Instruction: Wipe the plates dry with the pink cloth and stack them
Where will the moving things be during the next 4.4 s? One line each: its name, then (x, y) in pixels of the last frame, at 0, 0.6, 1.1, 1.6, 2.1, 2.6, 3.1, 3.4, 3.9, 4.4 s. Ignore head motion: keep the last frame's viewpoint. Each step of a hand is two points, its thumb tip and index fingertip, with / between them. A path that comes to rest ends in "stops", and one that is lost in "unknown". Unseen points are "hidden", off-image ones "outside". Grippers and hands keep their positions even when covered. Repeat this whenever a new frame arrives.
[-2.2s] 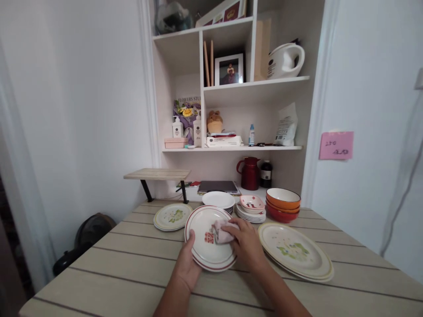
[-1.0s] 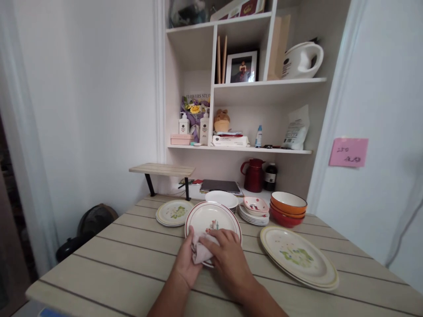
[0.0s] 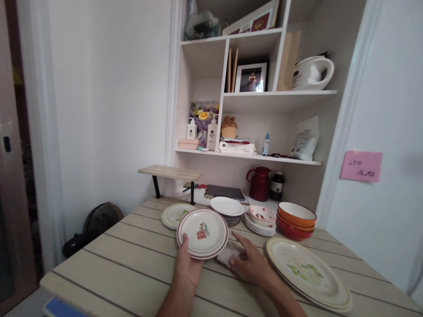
red-rimmed white plate: (202, 233) (207, 228) (210, 237) (223, 251) (224, 252) (233, 261) (230, 261) (237, 265) (226, 253) (234, 262)
pink cloth: (237, 243) (236, 262) (266, 235) (228, 240) (225, 246) (229, 232) (227, 259) (223, 236) (239, 265) (227, 234)
left hand: (190, 233)/(193, 228) (190, 230)/(199, 221) (199, 234)/(201, 228) (212, 239)/(222, 235) (209, 236)/(225, 236) (216, 239)/(233, 245) (213, 237)/(233, 242) (213, 236)/(234, 242) (208, 236)/(227, 238) (209, 235)/(230, 236)

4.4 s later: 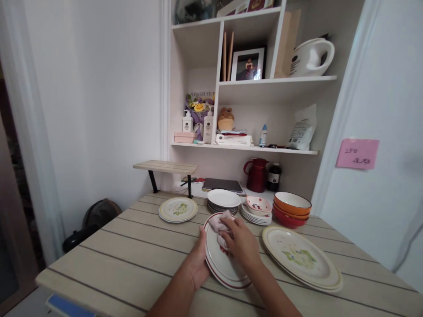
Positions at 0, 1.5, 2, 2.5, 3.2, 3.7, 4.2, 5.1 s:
red-rimmed white plate: (230, 251) (229, 250) (212, 231) (227, 246) (230, 249) (228, 249) (220, 242) (206, 225)
pink cloth: (223, 225) (229, 220) (228, 231) (219, 228) (216, 245) (233, 230) (221, 261) (233, 243)
left hand: (205, 226)/(226, 227) (207, 228)/(225, 227) (199, 224)/(211, 220) (208, 226)/(226, 228) (206, 226)/(227, 230) (205, 225)/(225, 226) (202, 225)/(220, 226) (196, 225)/(198, 220)
right hand: (224, 233)/(221, 222) (230, 229)/(226, 217) (231, 243)/(224, 233) (224, 238)/(218, 228) (216, 253)/(211, 241) (233, 231)/(232, 222) (220, 260)/(214, 249) (238, 248)/(234, 222)

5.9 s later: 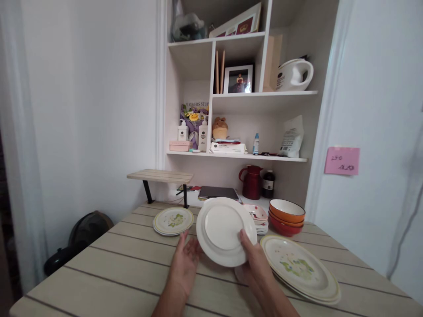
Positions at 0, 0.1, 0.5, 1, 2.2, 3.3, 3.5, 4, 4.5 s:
red-rimmed white plate: (226, 232) (227, 231) (217, 243) (196, 230) (237, 264) (221, 261) (219, 261) (222, 259) (224, 263)
pink cloth: (239, 274) (239, 274) (235, 265) (230, 255) (204, 246) (224, 242) (226, 247) (211, 258) (229, 238)
left hand: (185, 234)/(190, 230) (197, 234)/(209, 230) (204, 241)/(211, 236) (187, 235)/(186, 225) (221, 263)/(224, 256) (206, 245)/(219, 247) (206, 245)/(219, 246) (204, 243)/(218, 248) (211, 248)/(222, 250)
right hand: (239, 229)/(234, 223) (241, 228)/(235, 224) (239, 228)/(229, 225) (239, 273)/(227, 248) (210, 253)/(198, 245) (228, 246)/(218, 240) (232, 254)/(223, 249) (215, 276)/(208, 281) (232, 239)/(226, 235)

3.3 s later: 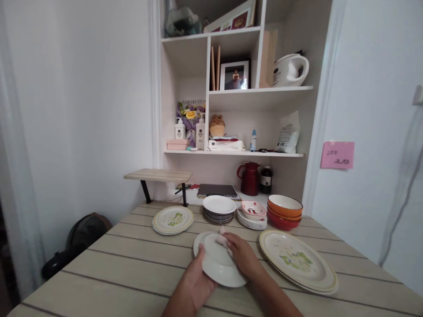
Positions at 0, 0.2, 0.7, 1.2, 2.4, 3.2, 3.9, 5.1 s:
red-rimmed white plate: (221, 258) (221, 259) (226, 256) (225, 261) (186, 230) (226, 238) (237, 255) (309, 265)
pink cloth: (223, 240) (226, 244) (211, 257) (229, 235) (228, 250) (226, 284) stops
left hand: (206, 243)/(219, 245) (206, 243)/(219, 244) (204, 242)/(218, 246) (211, 246)/(222, 248) (184, 233)/(184, 223) (222, 262)/(234, 246) (235, 274)/(248, 263) (231, 266)/(236, 268)
right hand: (228, 243)/(218, 237) (232, 251)/(223, 246) (216, 274)/(209, 279) (231, 236)/(226, 232) (229, 251)/(222, 240) (252, 220)/(232, 221) (260, 250)/(262, 256) (337, 272)/(364, 294)

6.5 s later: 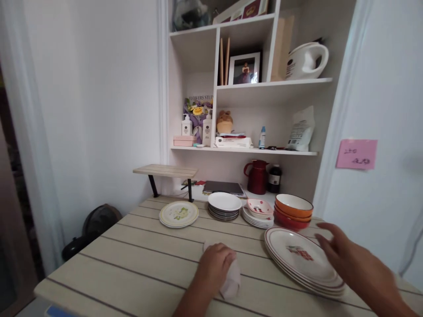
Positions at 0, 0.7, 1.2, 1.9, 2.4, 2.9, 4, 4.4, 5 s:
pink cloth: (229, 276) (229, 276) (229, 276) (229, 276) (229, 276) (229, 276) (209, 256) (217, 247) (228, 235)
yellow-rimmed floral plate: (179, 213) (179, 213) (179, 213) (179, 213) (185, 213) (191, 213) (168, 224) (208, 231) (222, 241)
left hand: (234, 256)/(239, 261) (164, 215)/(160, 211) (165, 216)/(157, 215) (166, 220)/(160, 219) (170, 220)/(169, 218) (159, 216)/(160, 214) (167, 228)/(161, 220) (200, 234)/(202, 225) (215, 239)/(222, 230)
right hand: (315, 243)/(318, 235) (204, 216)/(203, 217) unknown

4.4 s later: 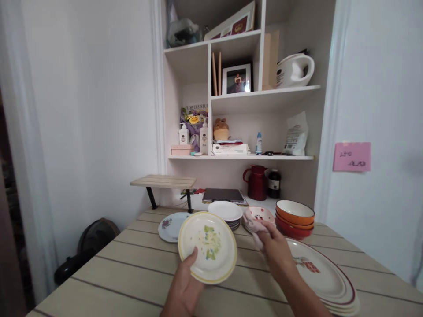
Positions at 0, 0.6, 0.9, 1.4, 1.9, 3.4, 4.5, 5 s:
pink cloth: (216, 264) (228, 248) (229, 254) (226, 262) (224, 244) (232, 230) (248, 240) (240, 238)
yellow-rimmed floral plate: (208, 247) (222, 257) (225, 264) (227, 264) (240, 271) (241, 278) (224, 255) (223, 257)
left hand: (199, 249)/(202, 238) (215, 254)/(222, 243) (215, 254)/(227, 247) (215, 251)/(230, 249) (224, 254)/(236, 254) (233, 267)/(237, 257) (218, 253)/(223, 247) (215, 252)/(223, 247)

